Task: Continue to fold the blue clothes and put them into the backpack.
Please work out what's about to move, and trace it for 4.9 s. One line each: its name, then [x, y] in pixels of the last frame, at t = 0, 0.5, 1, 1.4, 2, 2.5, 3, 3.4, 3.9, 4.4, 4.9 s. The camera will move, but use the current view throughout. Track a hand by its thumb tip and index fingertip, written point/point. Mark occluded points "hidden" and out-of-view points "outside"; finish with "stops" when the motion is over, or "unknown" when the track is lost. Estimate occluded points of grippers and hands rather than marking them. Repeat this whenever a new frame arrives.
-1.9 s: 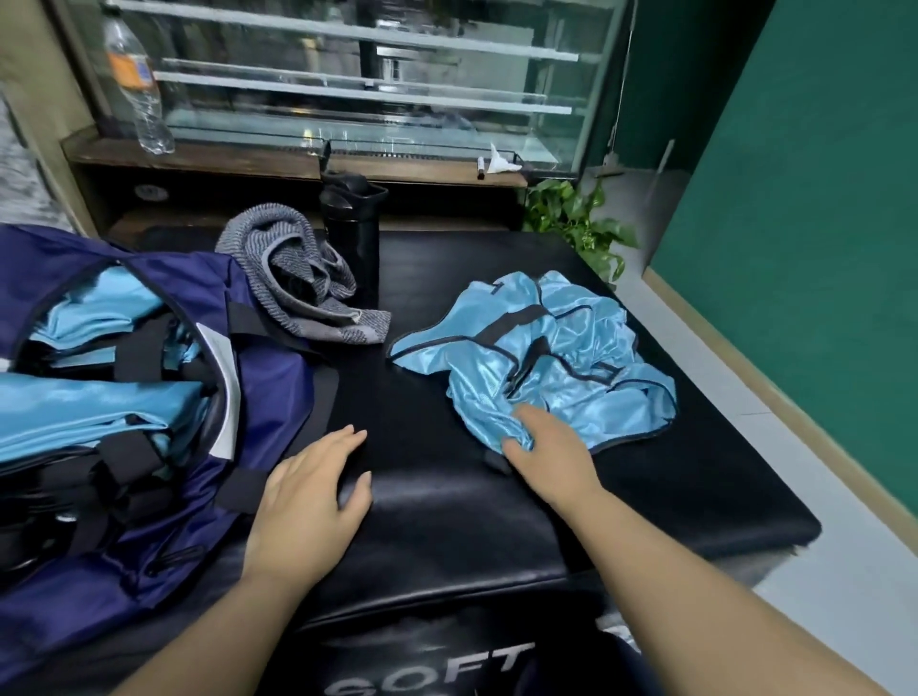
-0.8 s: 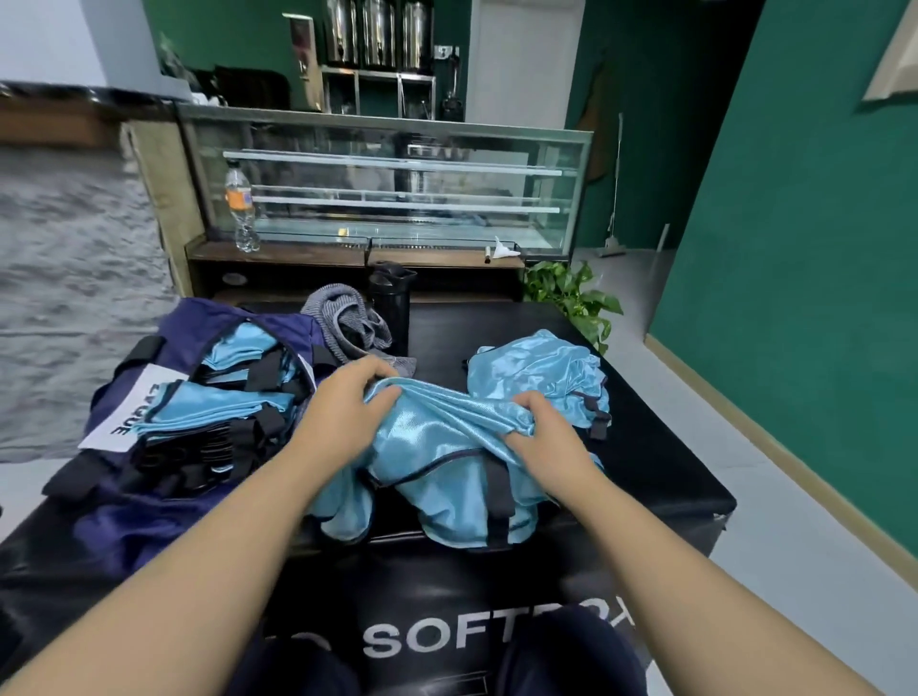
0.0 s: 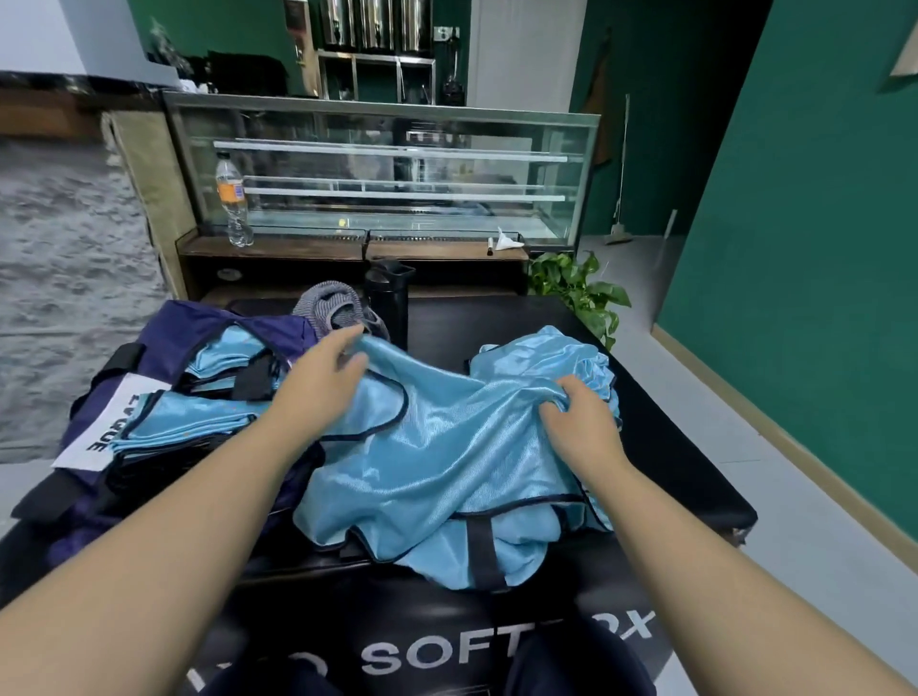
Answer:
light blue sports vest with black trim: [438, 462] [455, 510] [434, 527] [432, 502] [427, 559] outside outside outside outside outside outside
left hand: [364, 357]/[365, 329] [396, 532]/[392, 506] [349, 526]/[316, 501] [304, 377]/[303, 413] [454, 580]/[433, 512] [320, 494]/[340, 505] [302, 512]/[286, 402] [227, 551]/[380, 586] [212, 516]/[159, 511] [250, 526]/[181, 616] [221, 512]/outside
right hand: [548, 401]/[546, 404] [499, 477]/[511, 436] [517, 488]/[522, 495] [524, 415]/[529, 431] [481, 317]/[458, 330] [305, 581]/[368, 549] [337, 564]/[378, 643] [481, 506]/[355, 420] [434, 561]/[404, 473] [417, 527]/[420, 549] outside/[380, 655]

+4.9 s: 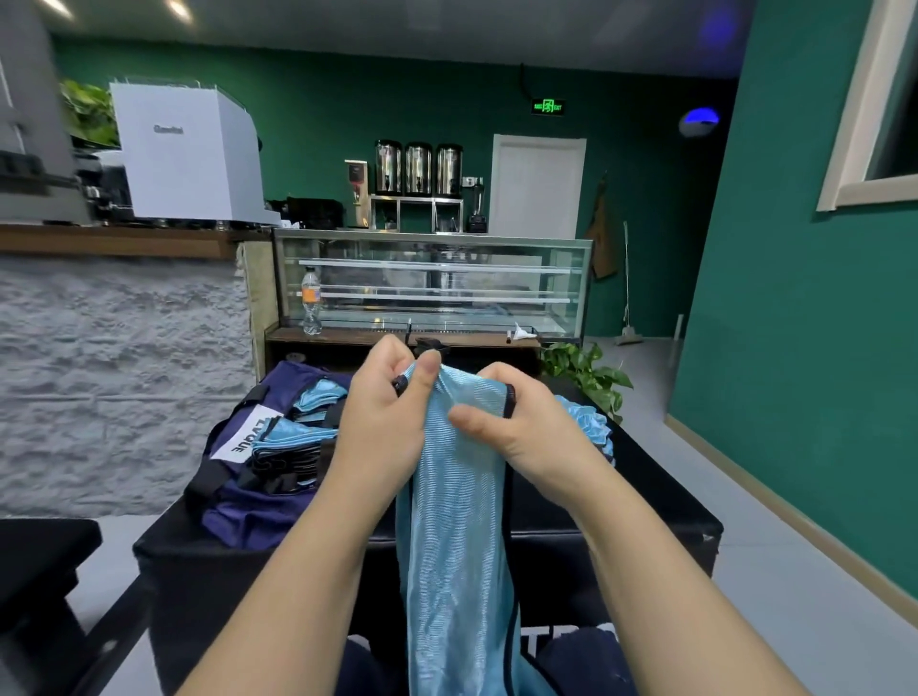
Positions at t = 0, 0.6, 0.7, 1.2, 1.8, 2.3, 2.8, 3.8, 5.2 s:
light blue sports vest with black trim: [456, 538] [492, 551] [492, 550] [502, 581] [474, 542] [478, 571] [458, 544] [471, 556] [454, 556]
left hand: [432, 346]/[406, 386] [431, 369]/[389, 385] [426, 377]/[385, 384] [464, 457]/[491, 435] [373, 410]/[397, 394] [515, 472]/[501, 442] [442, 384]/[444, 412] [477, 451]/[463, 435] [448, 402]/[418, 441]
right hand: [437, 409]/[467, 409] [534, 449]/[516, 438] [549, 451]/[533, 441] [485, 445]/[503, 440] [560, 482]/[571, 490] [526, 455]/[517, 448] [522, 404]/[521, 429] [536, 409]/[511, 402] [510, 425]/[518, 446]

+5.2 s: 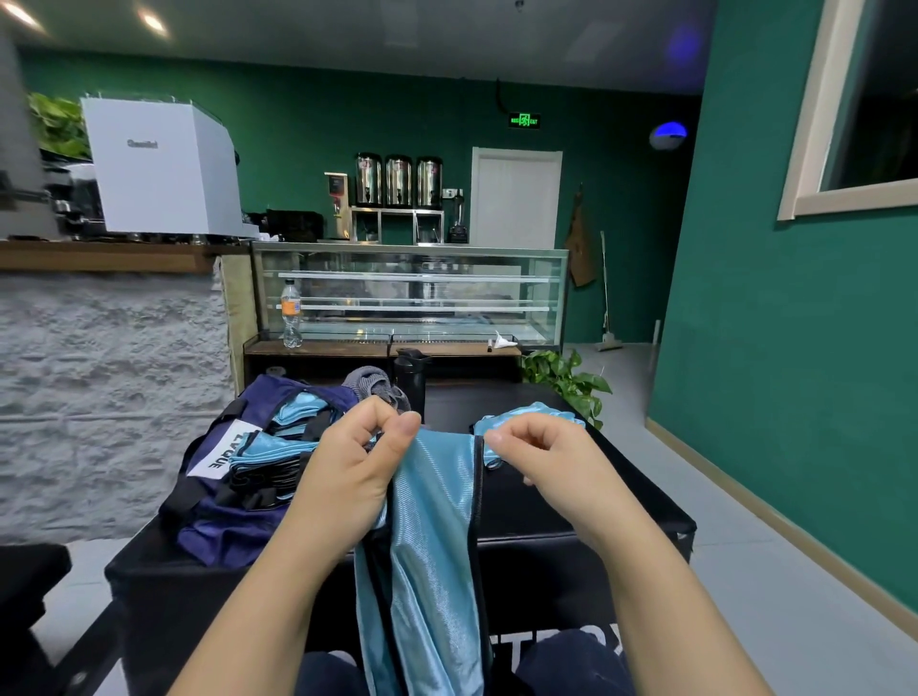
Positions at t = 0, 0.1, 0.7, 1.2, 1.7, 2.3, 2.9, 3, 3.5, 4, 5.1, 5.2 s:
light blue sports vest with black trim: [427, 560] [429, 560] [451, 561] [449, 583] [446, 599] [452, 576] [454, 585] [453, 585] [474, 575] [469, 563] [447, 561] [449, 563]
left hand: [419, 411]/[391, 449] [419, 415]/[396, 447] [432, 458]/[416, 470] [400, 400]/[425, 389] [404, 390]/[421, 396] [420, 444]/[446, 437] [433, 449]/[456, 453] [434, 453]/[456, 461] [430, 449]/[455, 447] [461, 433]/[464, 451] [441, 449]/[424, 471] [445, 448]/[435, 470]
right hand: [481, 431]/[489, 451] [473, 437]/[472, 456] [499, 422]/[486, 415] [429, 457]/[434, 478] [395, 502]/[411, 485] [485, 437]/[462, 450] [440, 479]/[424, 475] [451, 469]/[441, 473] [545, 432]/[503, 414] [529, 401]/[511, 382] [487, 422]/[476, 407] [491, 420]/[480, 407]

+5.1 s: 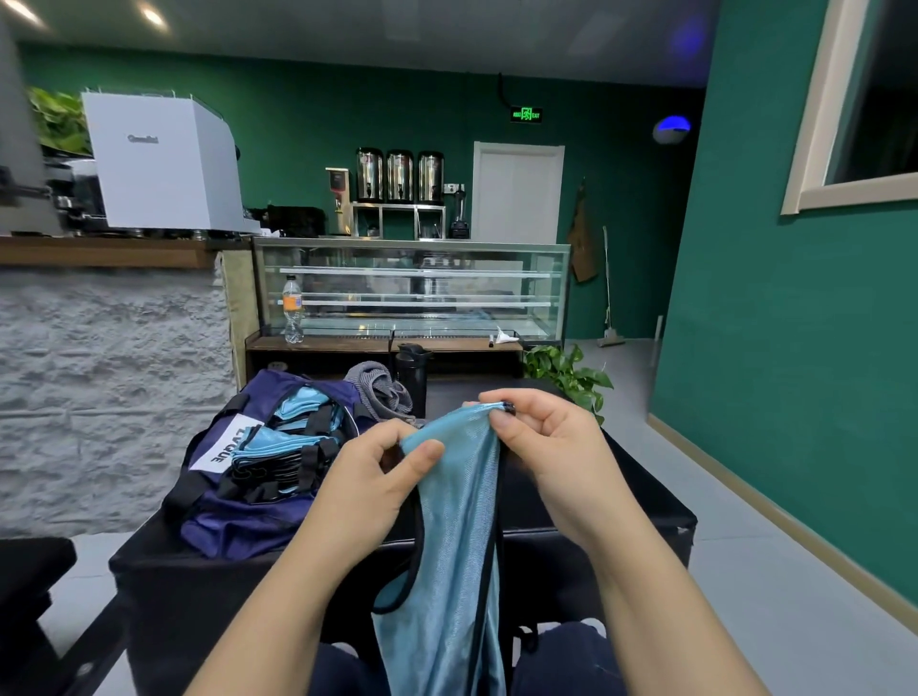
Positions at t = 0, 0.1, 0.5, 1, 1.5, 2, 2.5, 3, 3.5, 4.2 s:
light blue sports vest with black trim: [448, 552] [450, 554] [456, 560] [444, 493] [450, 414] [463, 410] [494, 432] [488, 443] [497, 432] [474, 417]
left hand: [442, 441]/[425, 463] [445, 440]/[436, 462] [468, 455]/[469, 457] [451, 355]/[438, 357] [455, 202]/[407, 229] [444, 200]/[433, 228] [442, 399]/[403, 386] [442, 333]/[439, 332] [457, 358]/[456, 347] [428, 372]/[442, 372]
right hand: [488, 414]/[477, 399] [492, 412]/[480, 400] [493, 417]/[482, 404] [511, 335]/[491, 322] [512, 205]/[502, 216] [455, 180]/[458, 209] [564, 202]/[559, 225] [594, 159]/[589, 173] [547, 228]/[545, 238] [512, 298]/[514, 307]

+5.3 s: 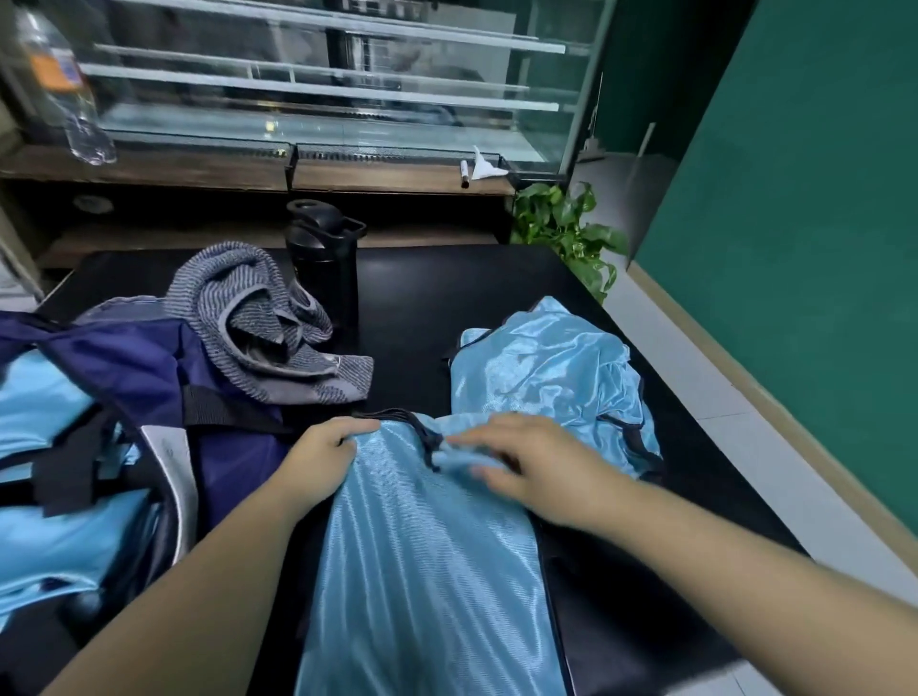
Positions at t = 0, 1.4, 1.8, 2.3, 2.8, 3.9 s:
light blue sports vest with black trim: [427, 560] [426, 579] [442, 541] [443, 635] [468, 644] [449, 642]
left hand: [347, 440]/[379, 424] [357, 451]/[339, 468] [349, 368]/[350, 379] [326, 577]/[372, 559] [494, 624]/[480, 548] [330, 664]/[298, 685]
right hand: [470, 466]/[443, 442] [502, 472]/[518, 475] [518, 391]/[522, 394] [558, 542]/[539, 498] [579, 642]/[596, 581] [566, 609]/[595, 602]

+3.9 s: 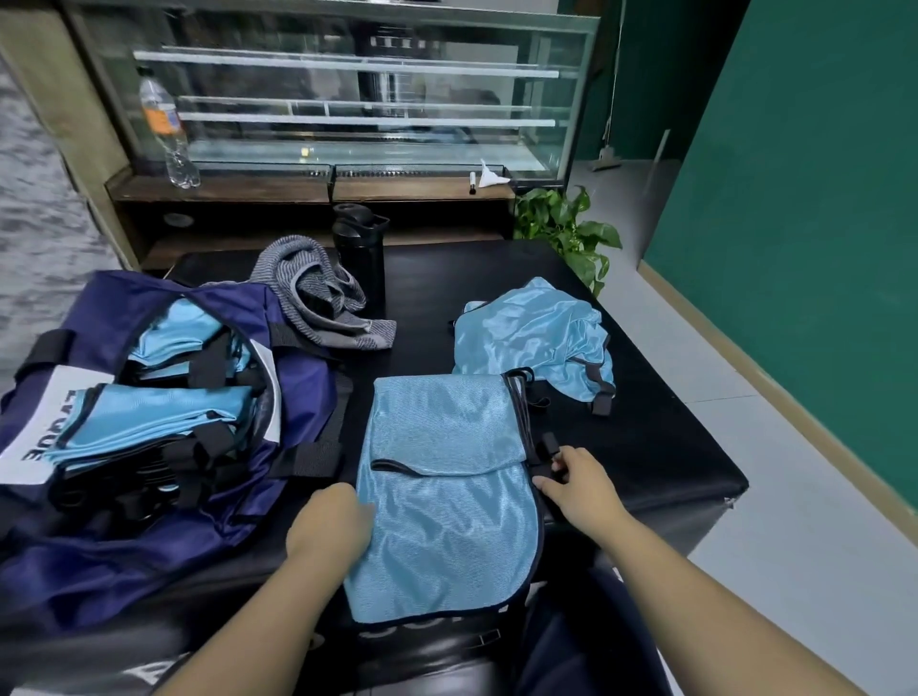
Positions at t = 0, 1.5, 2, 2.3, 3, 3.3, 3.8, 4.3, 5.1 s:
light blue sports vest with black trim: [446, 491] [463, 492] [460, 489] [459, 492] [446, 451] [441, 446] [437, 470] [438, 474] [437, 490]
left hand: [367, 497]/[346, 510] [380, 498]/[410, 474] [409, 424]/[433, 416] [403, 397]/[402, 391] [386, 339]/[378, 340] [373, 388]/[373, 386] [344, 506]/[363, 506] [397, 419]/[394, 412] [369, 521]/[410, 507]
right hand: [530, 477]/[551, 472] [526, 473]/[520, 456] [502, 396]/[499, 397] [500, 396]/[488, 391] [504, 346]/[506, 343] [524, 402]/[516, 381] [483, 519]/[494, 498] [469, 523]/[456, 519] [516, 552]/[478, 520]

